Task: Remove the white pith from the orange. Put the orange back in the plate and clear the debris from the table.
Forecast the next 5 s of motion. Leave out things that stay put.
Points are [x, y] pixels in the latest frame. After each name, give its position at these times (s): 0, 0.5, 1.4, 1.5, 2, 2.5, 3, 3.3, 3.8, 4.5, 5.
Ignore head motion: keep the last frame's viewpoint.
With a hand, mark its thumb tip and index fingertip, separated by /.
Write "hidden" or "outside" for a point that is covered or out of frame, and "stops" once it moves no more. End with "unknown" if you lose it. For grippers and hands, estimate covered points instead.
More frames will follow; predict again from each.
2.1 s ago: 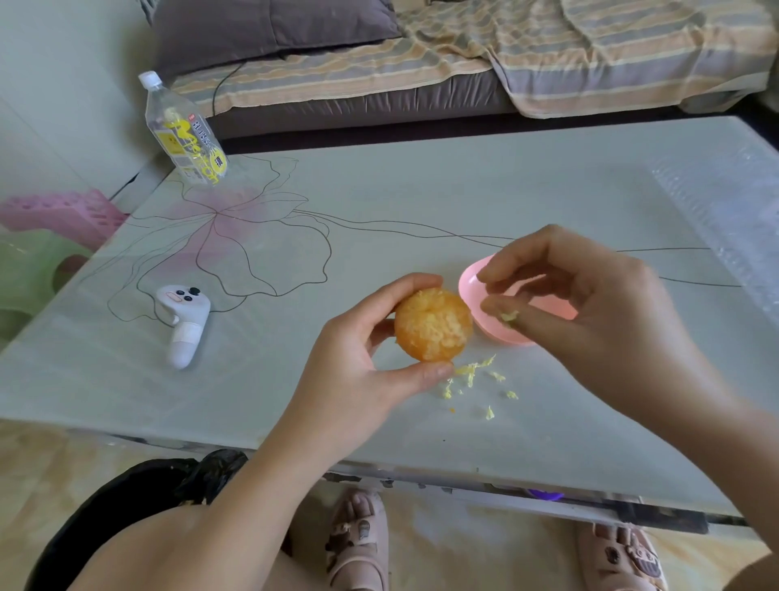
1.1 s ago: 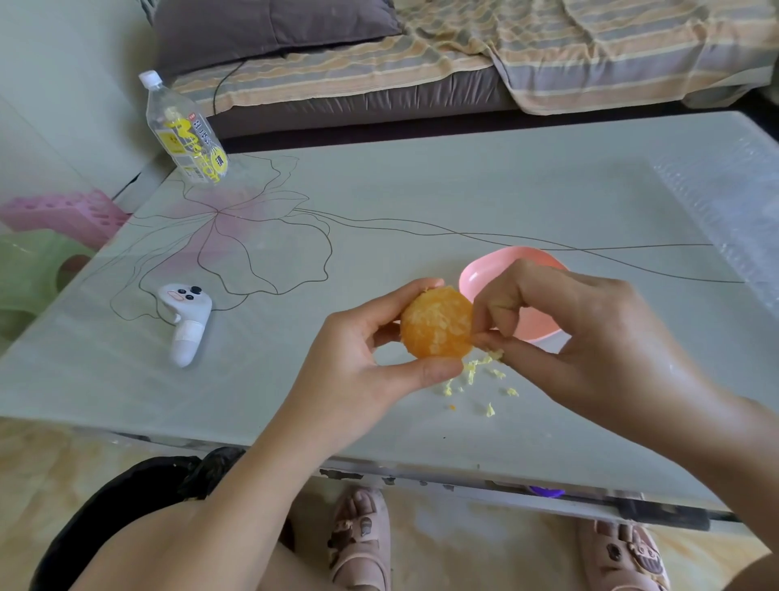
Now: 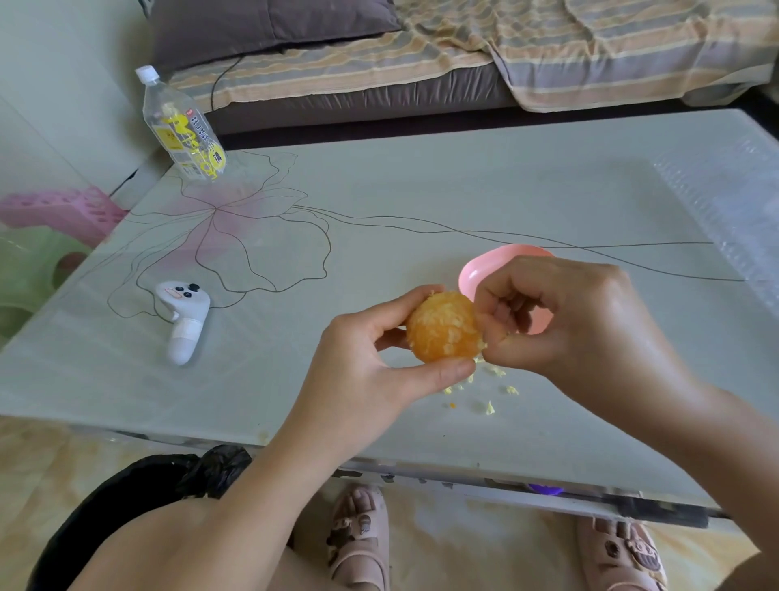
peeled orange: [443, 328] [434, 314] [450, 294] [471, 283] [529, 283] [519, 285] stops
bunch of white pith scraps: [472, 379] [472, 379] [472, 379] [472, 379] [472, 379] [472, 379] [466, 373] [452, 394] [505, 387] [465, 421] [469, 438]
left hand: [481, 375]/[464, 293] [462, 356]/[452, 292] [483, 323]/[462, 277] [499, 308]/[483, 262] [520, 302]/[538, 247] [465, 298]/[429, 317] [452, 279]/[445, 288] [391, 346]/[394, 349] [385, 436]/[407, 450] [451, 465]/[495, 483] [464, 475]/[510, 495]
right hand: [490, 331]/[486, 329] [489, 345]/[482, 340] [547, 368]/[539, 370] [558, 364]/[541, 368] [604, 361]/[568, 362] [590, 389]/[562, 363] [479, 387]/[490, 337] [447, 411]/[435, 378] [514, 394]/[530, 351] [493, 477]/[453, 442] [578, 402]/[543, 356]

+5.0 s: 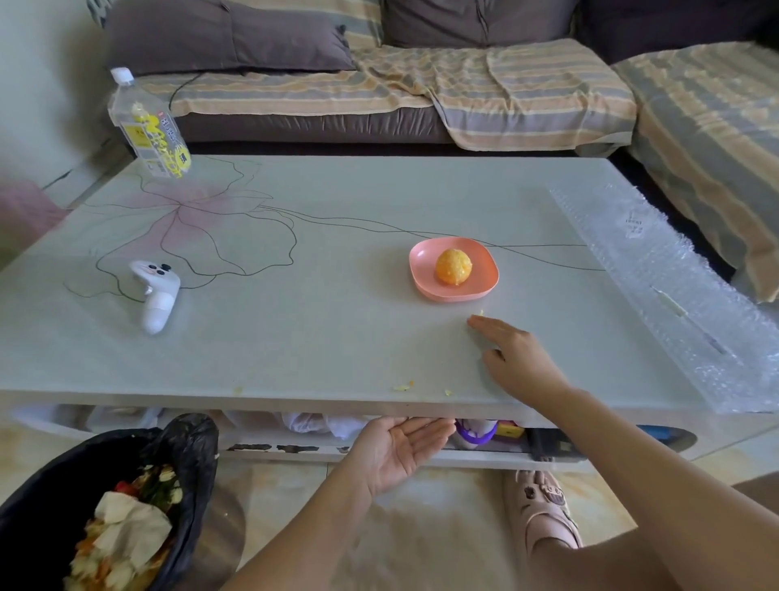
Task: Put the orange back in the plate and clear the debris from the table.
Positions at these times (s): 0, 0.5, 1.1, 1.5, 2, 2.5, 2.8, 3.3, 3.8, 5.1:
bunch of white pith scraps: [416, 388] [428, 384] [439, 415] [439, 416] [438, 415] [433, 414] [428, 411] [394, 418] [295, 383] hidden
left hand: [413, 418]/[448, 427] [419, 416]/[450, 420] [419, 418]/[452, 423] [419, 418]/[452, 423] [418, 417]/[448, 424] [410, 415]/[445, 419] [410, 415]/[442, 421] [382, 413]/[407, 414] [262, 374]/[299, 392] [9, 500]/[6, 538]
right hand: [495, 348]/[471, 318] [457, 430]/[418, 392] [483, 403]/[455, 367] [478, 391]/[446, 365] [458, 404]/[423, 376] [489, 365]/[470, 342] [436, 380]/[415, 361] [424, 411]/[388, 408] [335, 384]/[297, 369] [68, 503]/[69, 494]

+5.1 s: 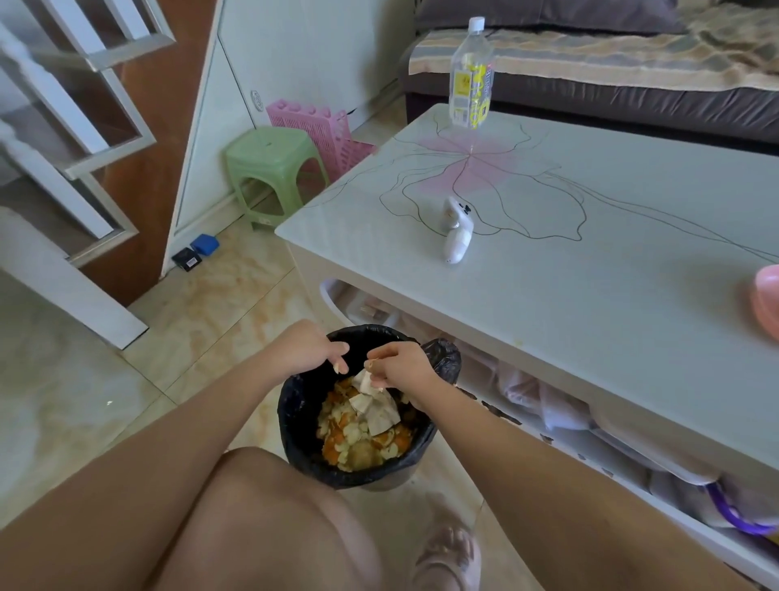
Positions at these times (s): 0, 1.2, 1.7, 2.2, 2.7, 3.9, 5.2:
left hand: [348, 346]/[349, 372] [345, 363]/[355, 346] [364, 353]/[369, 344] [349, 341]/[343, 354] [351, 365]/[339, 370] [342, 365]/[345, 353] [363, 308]/[359, 301]
right hand: [368, 367]/[367, 360] [350, 367]/[360, 353] [354, 350]/[360, 338] [368, 345]/[368, 332] [370, 385]/[353, 352] [389, 331]/[371, 346] [372, 316]/[358, 324]

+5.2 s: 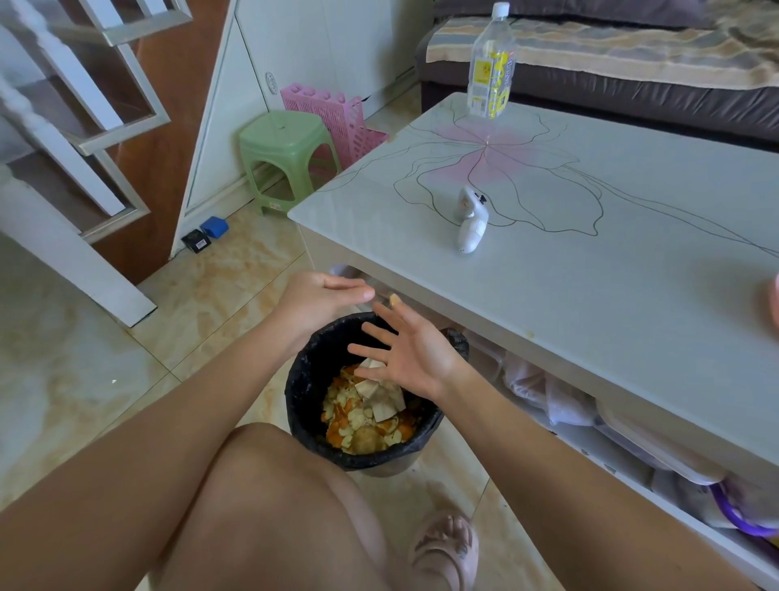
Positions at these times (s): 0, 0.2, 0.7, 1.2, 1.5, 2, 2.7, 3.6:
left hand: [376, 292]/[373, 285] [375, 303]/[372, 303] [378, 303]/[378, 303] [385, 301]/[379, 303] [383, 299]/[380, 295] [380, 304]/[377, 299] [359, 342]/[357, 332] [360, 347]/[360, 323]
right hand: [385, 300]/[369, 309] [377, 299]/[371, 302] [375, 298]/[374, 295] [377, 296]/[387, 281] [382, 294]/[392, 276] [378, 304]/[390, 276] [393, 330]/[389, 318] [397, 352]/[377, 330]

